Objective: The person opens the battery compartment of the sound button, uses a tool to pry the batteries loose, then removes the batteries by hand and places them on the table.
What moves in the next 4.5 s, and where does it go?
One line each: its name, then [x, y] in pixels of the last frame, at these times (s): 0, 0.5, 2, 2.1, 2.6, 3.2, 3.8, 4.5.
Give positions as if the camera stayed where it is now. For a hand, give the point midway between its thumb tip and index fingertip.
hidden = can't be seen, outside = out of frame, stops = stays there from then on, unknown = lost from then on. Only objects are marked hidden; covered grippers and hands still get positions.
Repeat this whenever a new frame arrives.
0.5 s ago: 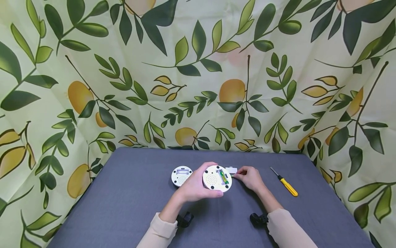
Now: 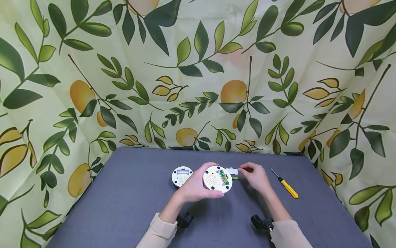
right hand: [242, 171] [240, 171] [231, 184] [230, 184] [231, 183] [229, 185] stops

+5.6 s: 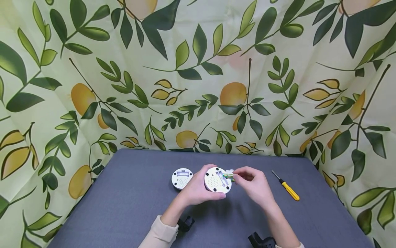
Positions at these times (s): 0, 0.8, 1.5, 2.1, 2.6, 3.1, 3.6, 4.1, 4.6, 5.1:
round white sound button: [218, 181] [217, 179] [216, 179] [216, 179] [216, 180] [216, 178] [220, 177] [232, 178] [244, 179] [254, 185]
green and yellow battery: [229, 175] [234, 173] [236, 184] [234, 184] [234, 184] hidden hidden hidden hidden hidden
left hand: [223, 182] [222, 181] [221, 180] [221, 180] [221, 180] [220, 178] [220, 172] [227, 176] [239, 180] [250, 187]
right hand: [236, 177] [241, 174] [242, 186] [241, 186] [242, 180] [233, 183] [230, 182] [241, 181] [255, 182] [265, 186]

